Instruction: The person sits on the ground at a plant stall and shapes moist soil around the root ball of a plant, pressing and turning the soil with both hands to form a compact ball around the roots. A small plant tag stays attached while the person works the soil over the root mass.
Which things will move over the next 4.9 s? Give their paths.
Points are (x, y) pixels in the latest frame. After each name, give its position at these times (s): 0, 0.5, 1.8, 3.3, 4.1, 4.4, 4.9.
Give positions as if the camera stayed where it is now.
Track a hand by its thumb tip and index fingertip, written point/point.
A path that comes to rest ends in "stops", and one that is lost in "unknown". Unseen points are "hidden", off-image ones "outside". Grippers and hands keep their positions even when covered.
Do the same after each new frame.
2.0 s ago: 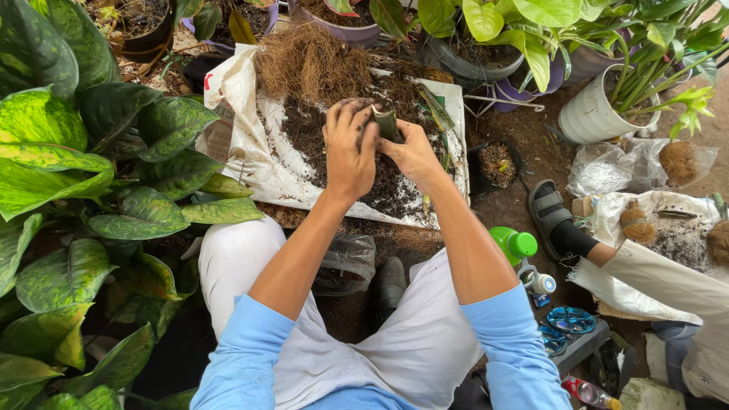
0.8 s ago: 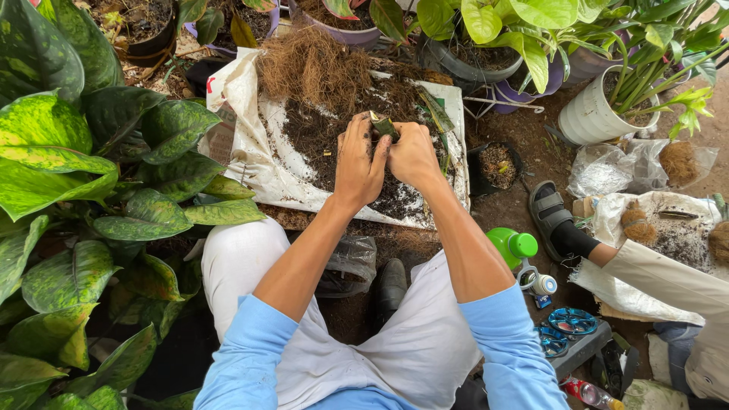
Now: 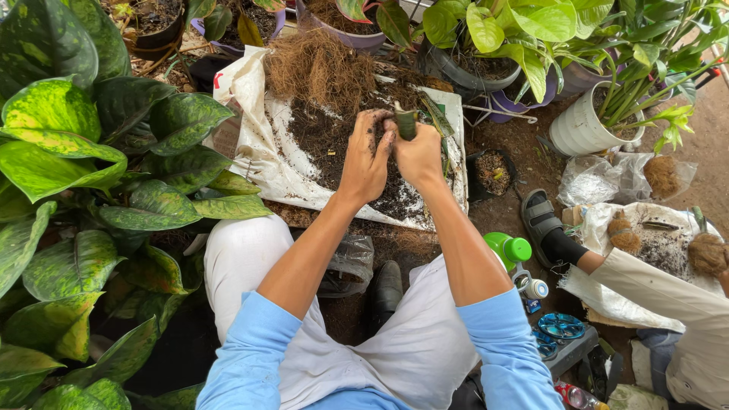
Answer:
snake plant cutting with soil ball: (401, 130) (398, 126) (331, 112) (349, 125) stops
left hand: (390, 131)/(387, 115) (391, 128)/(393, 129) (331, 105)/(342, 114) (351, 123)/(359, 127) stops
right hand: (392, 127)/(391, 143) (384, 145)/(389, 127) (380, 171)/(382, 163) (392, 143)/(401, 143) (399, 144)/(424, 123) (398, 147)/(408, 141) (393, 147)/(401, 141)

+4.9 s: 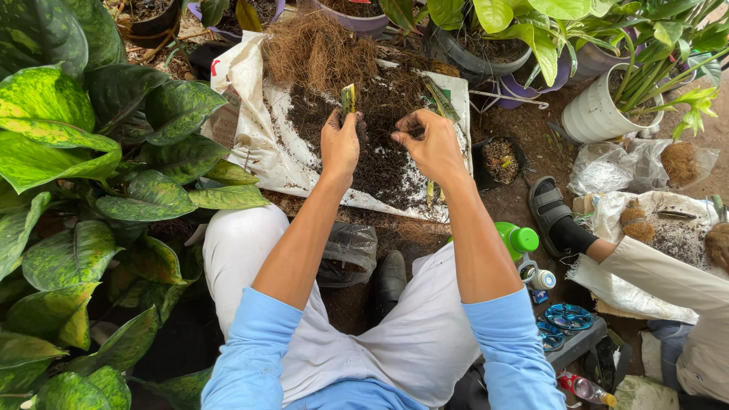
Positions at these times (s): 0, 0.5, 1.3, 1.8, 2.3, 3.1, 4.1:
snake plant cutting with soil ball: (351, 112) (351, 115) (351, 115) (351, 116) (352, 116) (361, 125) (369, 157)
left hand: (353, 111)/(360, 116) (353, 114)/(360, 119) (362, 117)/(360, 118) (359, 117)/(358, 117) (363, 118)/(361, 118) (366, 121)/(369, 132) (374, 146)/(376, 161)
right hand: (394, 135)/(402, 128) (393, 136)/(394, 103) (407, 144)/(410, 140) (396, 132)/(412, 73) (394, 154)/(392, 103) (417, 129)/(418, 108) (471, 322)/(486, 324)

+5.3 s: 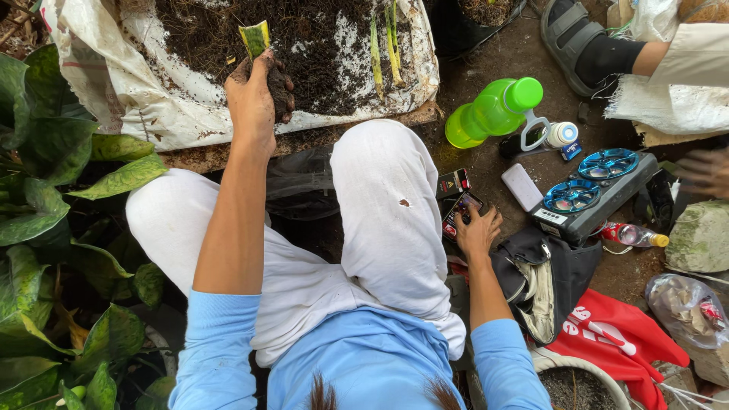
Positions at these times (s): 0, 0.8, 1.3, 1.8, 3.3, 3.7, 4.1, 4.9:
snake plant cutting with soil ball: (267, 68) (264, 68) (264, 67) (264, 72) (265, 72) (255, 66) (229, 53) (173, 86)
left hand: (265, 45)/(276, 58) (264, 48)/(273, 52) (261, 50)/(272, 53) (262, 52)/(273, 55) (266, 56)/(274, 65) (254, 51)/(264, 61) (220, 32)/(236, 36) (148, 74)/(167, 67)
right hand: (452, 209)/(465, 195) (449, 209)/(470, 188) (453, 217)/(465, 208) (453, 227)/(460, 213) (451, 224)/(467, 210) (464, 220)/(482, 201) (536, 152)/(542, 143) (333, 69)/(326, 42)

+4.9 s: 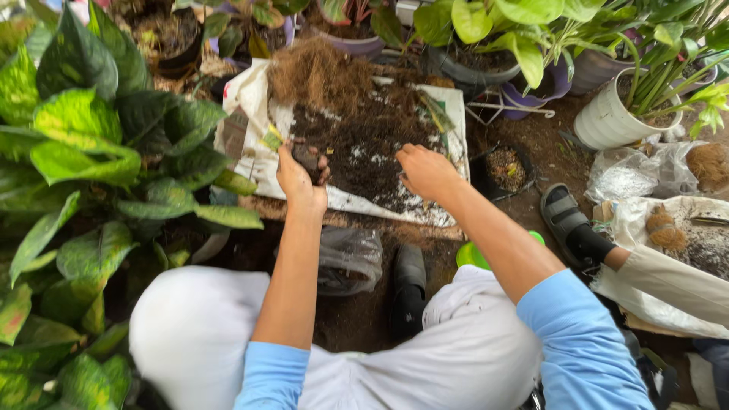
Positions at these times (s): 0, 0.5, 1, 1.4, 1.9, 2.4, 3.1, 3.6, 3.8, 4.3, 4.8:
snake plant cutting with soil ball: (295, 154) (332, 163) (332, 163) (331, 163) (329, 164) (326, 167) (330, 165) (330, 162) (340, 160) stops
left hand: (285, 141)/(298, 142) (329, 148)/(339, 156) (330, 146)/(341, 152) (328, 148)/(338, 156) (324, 151)/(336, 157) (321, 151)/(335, 156) (324, 149)/(339, 153) (324, 145)/(342, 144) (331, 143)/(350, 138) (336, 148)/(350, 144) (336, 146)/(353, 141)
right hand: (403, 178)/(403, 161) (396, 177)/(378, 153) (391, 170)/(383, 156) (388, 167)/(381, 157) (415, 121)/(418, 129) (411, 123)/(428, 89) (370, 181)/(364, 168) (371, 163)/(367, 155) (375, 154)/(372, 145) (359, 157)/(354, 149) (357, 156)/(353, 147)

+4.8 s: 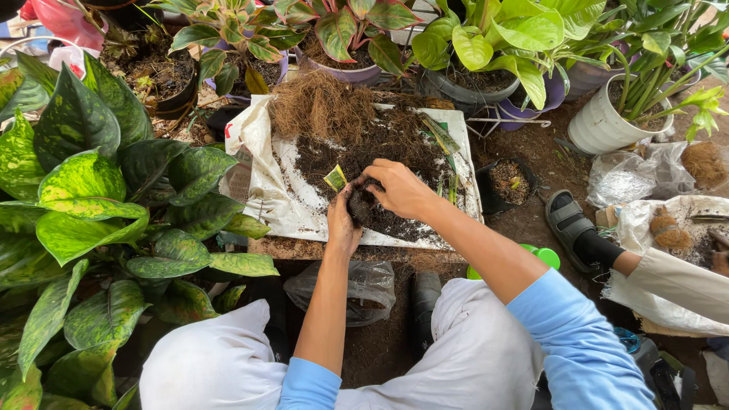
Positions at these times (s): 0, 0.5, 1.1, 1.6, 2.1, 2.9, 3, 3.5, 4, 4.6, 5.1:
left hand: (346, 181)/(363, 174) (344, 182)/(356, 176) (344, 182)/(358, 176) (336, 183)/(355, 174) (340, 184)/(355, 178) (349, 185)/(359, 182) (355, 187)/(358, 184) (351, 184)/(354, 195) stops
right hand: (369, 190)/(365, 181) (368, 188)/(359, 174) (371, 192)/(371, 178) (372, 200)/(371, 185) (372, 195)/(366, 180) (378, 172)/(381, 165) (384, 170)/(387, 163) (412, 194)/(410, 183) (402, 197)/(405, 168) (400, 206)/(397, 176) (389, 220)/(387, 187)

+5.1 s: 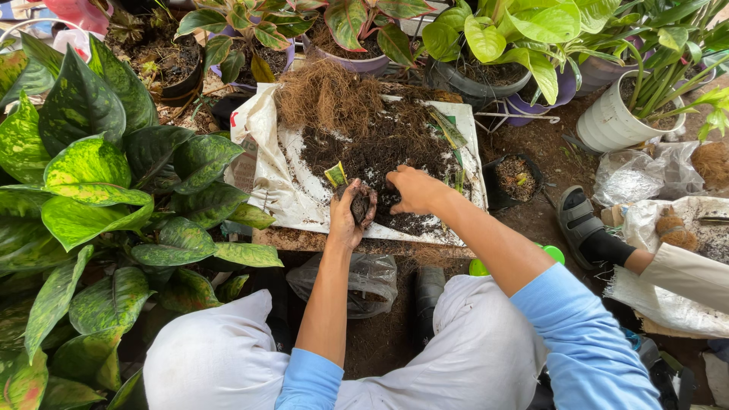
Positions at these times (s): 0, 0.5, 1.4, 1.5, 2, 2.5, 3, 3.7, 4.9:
left hand: (356, 177)/(363, 188) (358, 177)/(361, 191) (353, 175)/(365, 181) (352, 176)/(365, 181) (354, 178)/(363, 179) (361, 181)/(364, 179) (355, 180)/(362, 177) (361, 182)/(357, 172) (365, 185)/(356, 178)
right hand: (394, 214)/(392, 180) (407, 205)/(401, 191) (387, 191)/(400, 182) (389, 185)/(394, 181) (384, 186)/(387, 182) (375, 195)/(383, 186) (377, 196)/(382, 187) (385, 185)/(377, 163) (402, 192)/(405, 164)

